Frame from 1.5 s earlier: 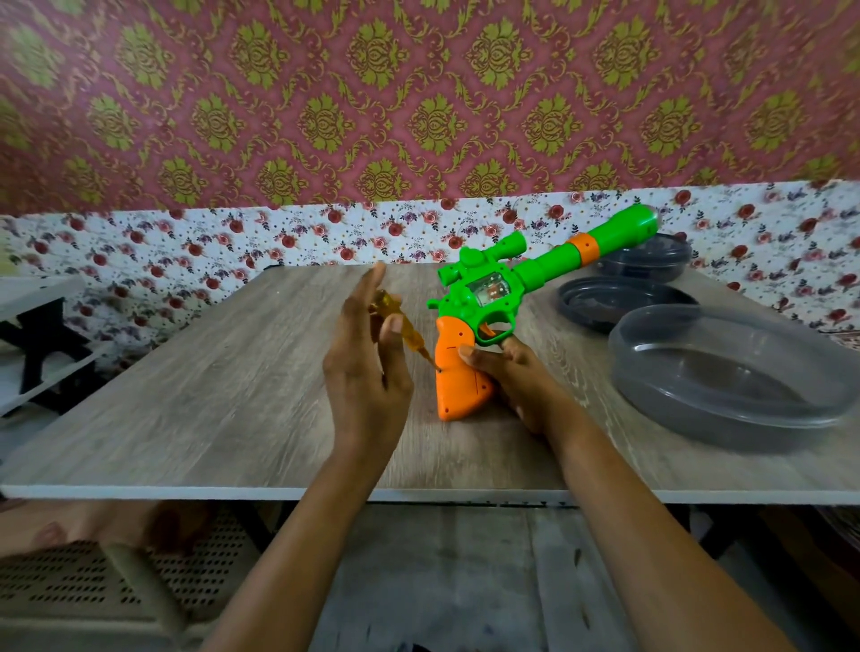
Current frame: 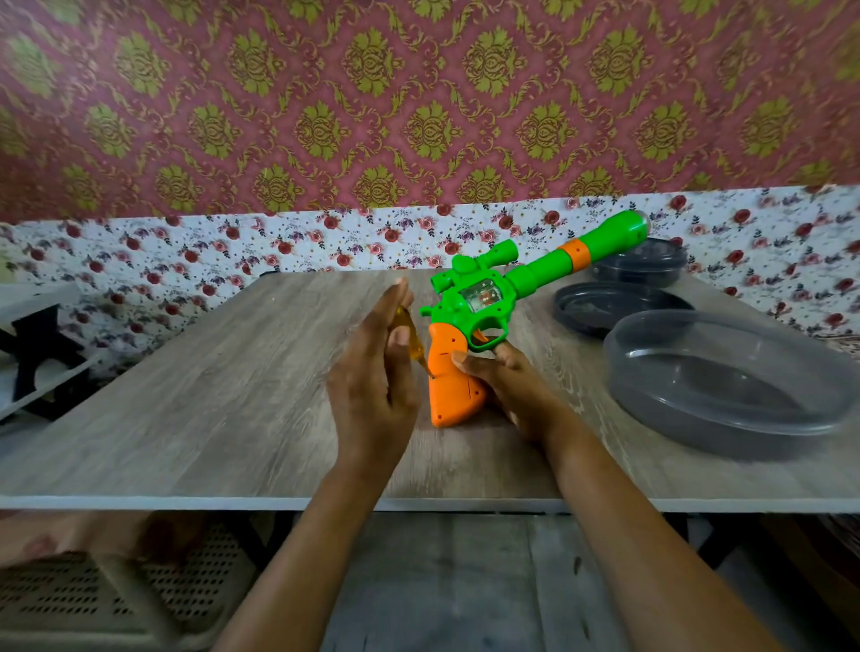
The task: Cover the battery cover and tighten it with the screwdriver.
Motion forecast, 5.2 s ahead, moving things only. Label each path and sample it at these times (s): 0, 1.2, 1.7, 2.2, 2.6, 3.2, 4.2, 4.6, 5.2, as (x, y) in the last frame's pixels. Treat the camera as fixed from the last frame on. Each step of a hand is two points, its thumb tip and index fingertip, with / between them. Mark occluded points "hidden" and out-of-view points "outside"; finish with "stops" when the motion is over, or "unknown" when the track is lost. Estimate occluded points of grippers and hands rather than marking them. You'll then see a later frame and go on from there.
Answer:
small yellow screwdriver: (414, 344) (410, 329) (405, 324) (415, 327) (427, 332) (419, 323) (418, 347) (416, 349) (432, 342)
left hand: (399, 322)/(397, 273) (418, 312)/(412, 283) (412, 305)/(406, 284) (423, 308)/(418, 290) (411, 309)/(418, 270) (431, 306)/(425, 279) (400, 314)/(403, 277) (400, 315)/(386, 272) (419, 308)/(421, 266)

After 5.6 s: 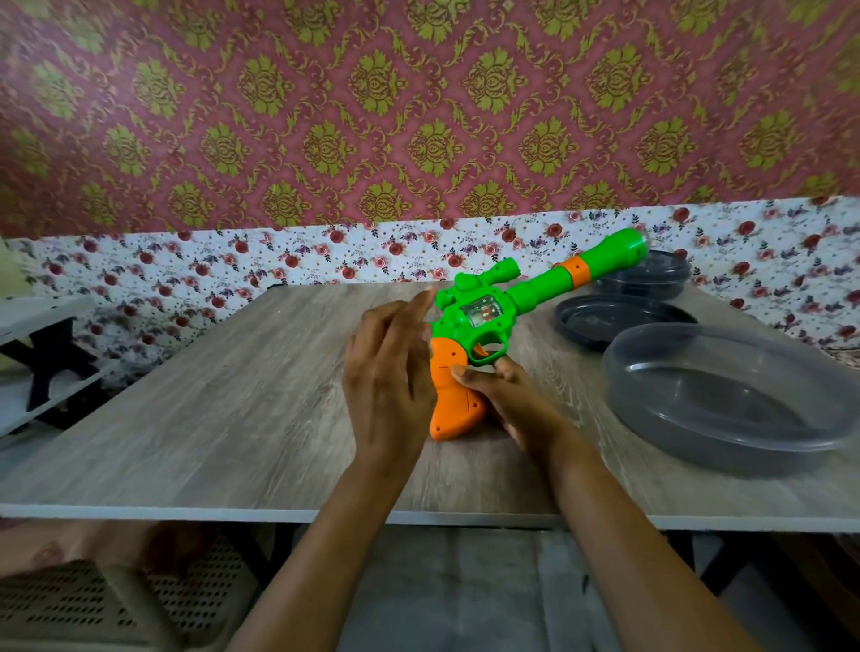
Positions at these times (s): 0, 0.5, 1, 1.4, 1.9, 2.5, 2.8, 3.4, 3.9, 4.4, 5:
green and orange toy gun: (492, 312) (490, 314) (488, 313) (488, 314) (490, 314) (491, 312) (502, 309) (483, 236) (487, 264) stops
small yellow screwdriver: (423, 357) (417, 359) (409, 350) (404, 345) (412, 359) (406, 357) (402, 359) (400, 252) (418, 290) stops
left hand: (419, 321)/(424, 283) (410, 320)/(398, 296) (418, 318)/(401, 297) (416, 337)/(396, 297) (404, 336)/(397, 299) (400, 335)/(388, 296) (402, 346)/(386, 297) (414, 249)/(397, 211) (410, 275)/(406, 248) (426, 270)/(427, 252) (411, 270)/(420, 240)
right hand: (450, 367)/(453, 348) (451, 369)/(451, 348) (450, 368)/(453, 350) (450, 369)/(451, 348) (451, 370)/(452, 348) (453, 369)/(452, 349) (455, 370)/(456, 346) (450, 289)/(452, 269) (454, 315)/(456, 299) stops

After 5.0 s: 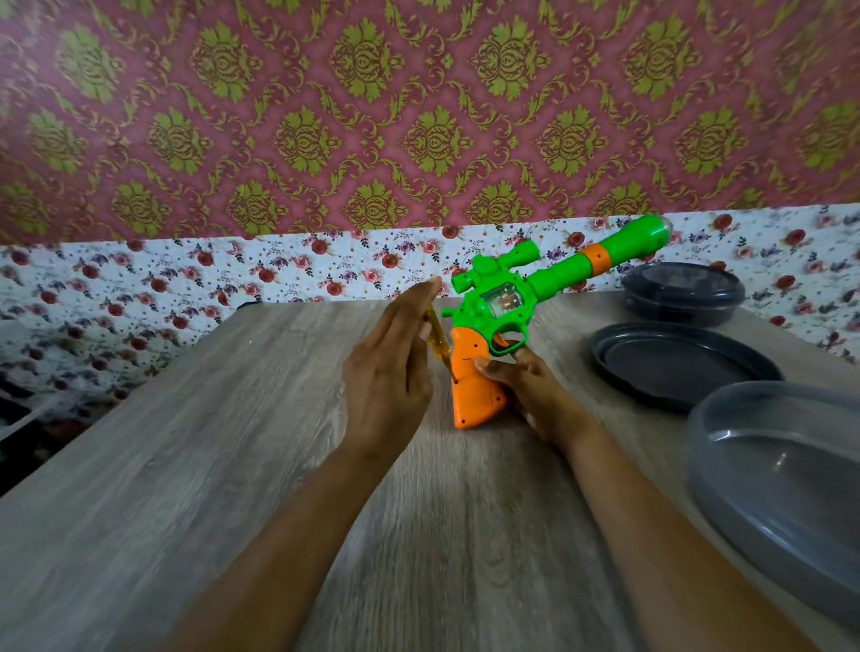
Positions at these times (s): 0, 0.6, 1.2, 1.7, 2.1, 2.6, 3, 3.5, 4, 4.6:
green and orange toy gun: (512, 301) (511, 302) (509, 302) (510, 303) (511, 302) (510, 302) (510, 303) (507, 303) (495, 312) (335, 360)
small yellow screwdriver: (439, 343) (440, 341) (441, 340) (447, 354) (440, 344) (439, 350) (439, 335) (433, 348) (358, 329) (245, 376)
left hand: (421, 319)/(435, 278) (440, 330)/(447, 290) (452, 329)/(450, 302) (440, 321)/(433, 285) (418, 321)/(432, 282) (425, 318)/(421, 277) (445, 327)/(442, 284) (427, 319)/(423, 289) (351, 346)/(341, 351) (282, 377)/(269, 393)
right hand: (474, 362)/(474, 335) (472, 361)/(472, 335) (473, 361)/(472, 336) (471, 361)/(473, 336) (472, 360)/(476, 336) (472, 361)/(474, 334) (472, 360)/(472, 335) (471, 363)/(468, 337) (461, 370)/(465, 353) (309, 429)/(308, 410)

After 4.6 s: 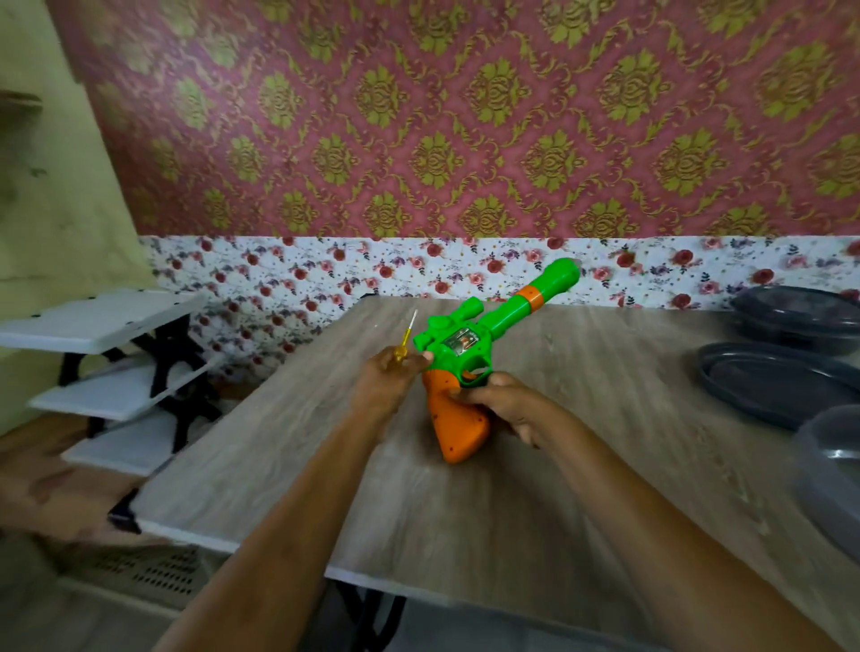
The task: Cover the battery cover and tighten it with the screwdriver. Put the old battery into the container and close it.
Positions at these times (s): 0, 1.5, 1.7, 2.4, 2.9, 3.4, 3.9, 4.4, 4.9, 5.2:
green and orange toy gun: (470, 343) (351, 355) stops
small yellow screwdriver: (403, 347) (365, 332) (512, 328) (765, 396) (634, 230) (491, 356) (558, 362) (600, 374) (595, 382) (589, 382)
large clear plastic container: (836, 477) (836, 477) (836, 477) outside (854, 484) (764, 469) (772, 492) (792, 509) (771, 504) (768, 507)
large dark grey lid: (782, 386) (782, 386) (782, 386) (787, 375) (635, 301) (545, 312) (673, 398) (709, 425) stops
left hand: (428, 351)/(419, 362) (372, 332)/(371, 339) (506, 351)/(511, 357) (763, 399)/(748, 405) (647, 240)/(634, 273) (479, 305)/(494, 299) (582, 373)/(587, 384) (630, 378)/(615, 403) (644, 390)/(630, 401) (642, 392)/(622, 399)
right hand: (447, 394)/(442, 381) (446, 370)/(456, 362) (619, 374)/(624, 369) outside outside (843, 432)/(835, 419) outside/(827, 418) outside/(800, 422) (824, 431)/(797, 441) (822, 435)/(804, 445)

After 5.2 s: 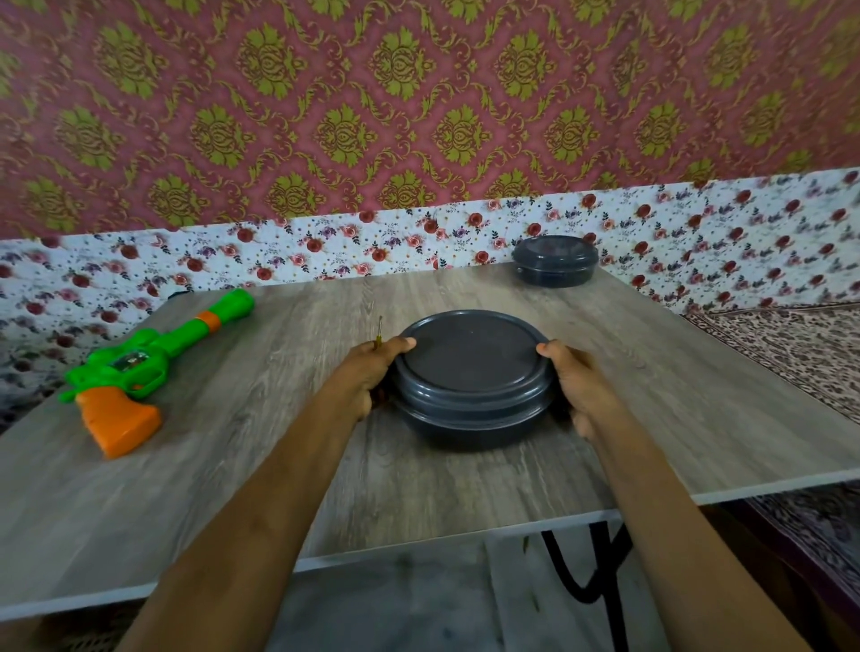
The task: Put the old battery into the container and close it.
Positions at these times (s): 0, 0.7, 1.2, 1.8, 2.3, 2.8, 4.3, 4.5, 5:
small yellow screwdriver: (378, 341) (370, 343) (337, 308) (315, 246) (335, 223) (369, 233) (1, 240) outside outside
large clear plastic container: (474, 410) (471, 403) (419, 343) (398, 268) (417, 251) (444, 264) (146, 258) (76, 269) outside
large dark grey lid: (473, 359) (469, 350) (424, 312) (402, 252) (418, 234) (441, 243) (142, 221) (59, 222) outside
small lidded grey container: (555, 261) (555, 261) (555, 261) (555, 261) (555, 261) (555, 257) (325, 237) (271, 238) (136, 258)
left hand: (417, 341)/(410, 350) (427, 339)/(413, 348) (380, 305)/(375, 313) (355, 240)/(345, 247) (375, 216)/(364, 232) (405, 230)/(394, 241) (64, 216)/(58, 243) outside outside
right hand: (532, 346)/(523, 357) (536, 337)/(518, 344) (473, 298)/(463, 307) (476, 224)/(469, 236) (528, 228)/(523, 244) (553, 250)/(554, 264) (324, 215)/(329, 233) (269, 214)/(275, 230) (124, 237)/(130, 248)

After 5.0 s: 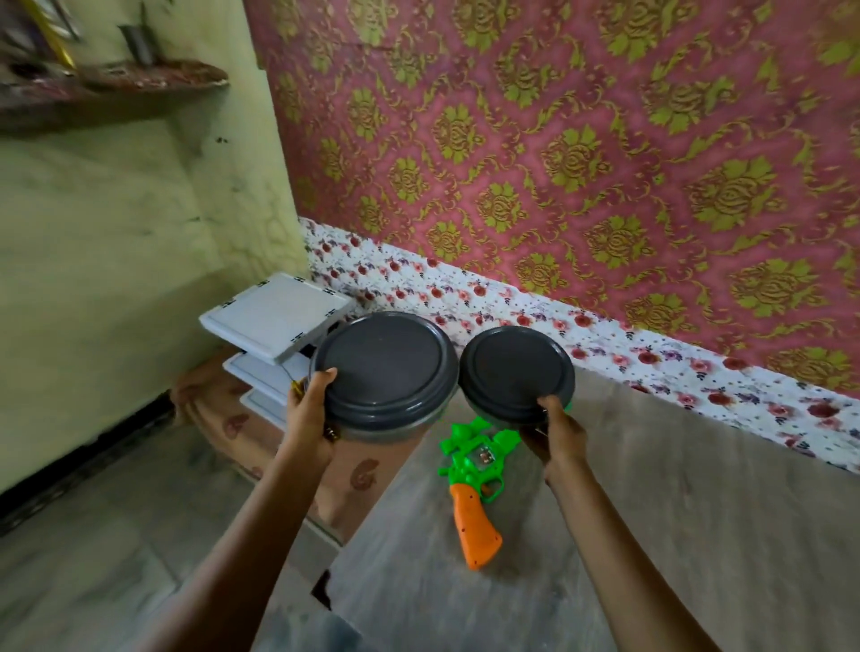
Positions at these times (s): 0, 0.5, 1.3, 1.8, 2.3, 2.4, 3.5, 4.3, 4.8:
small yellow screwdriver: (296, 387) (103, 363) (84, 307) (97, 292) (86, 306) (86, 313) hidden hidden (179, 317)
large clear plastic container: (387, 409) (189, 381) (157, 324) (159, 310) (142, 327) (139, 335) (254, 380) (232, 351) (217, 330)
large dark grey lid: (384, 367) (191, 346) (158, 298) (164, 286) (150, 304) (148, 312) (257, 376) (235, 348) (219, 327)
small lidded grey container: (517, 375) (353, 353) (285, 315) (297, 311) stops
left hand: (339, 372)/(330, 373) (138, 342)/(143, 354) (116, 297)/(113, 305) (127, 285)/(124, 291) (115, 301)/(117, 305) (113, 307)/(117, 312) (234, 352)/(242, 353) unknown
right hand: (536, 400)/(534, 406) (335, 360)/(358, 379) (269, 316)/(273, 322) (280, 305)/(291, 318) (266, 310)/(275, 331) (243, 329)/(248, 339) (291, 373)/(299, 376) unknown

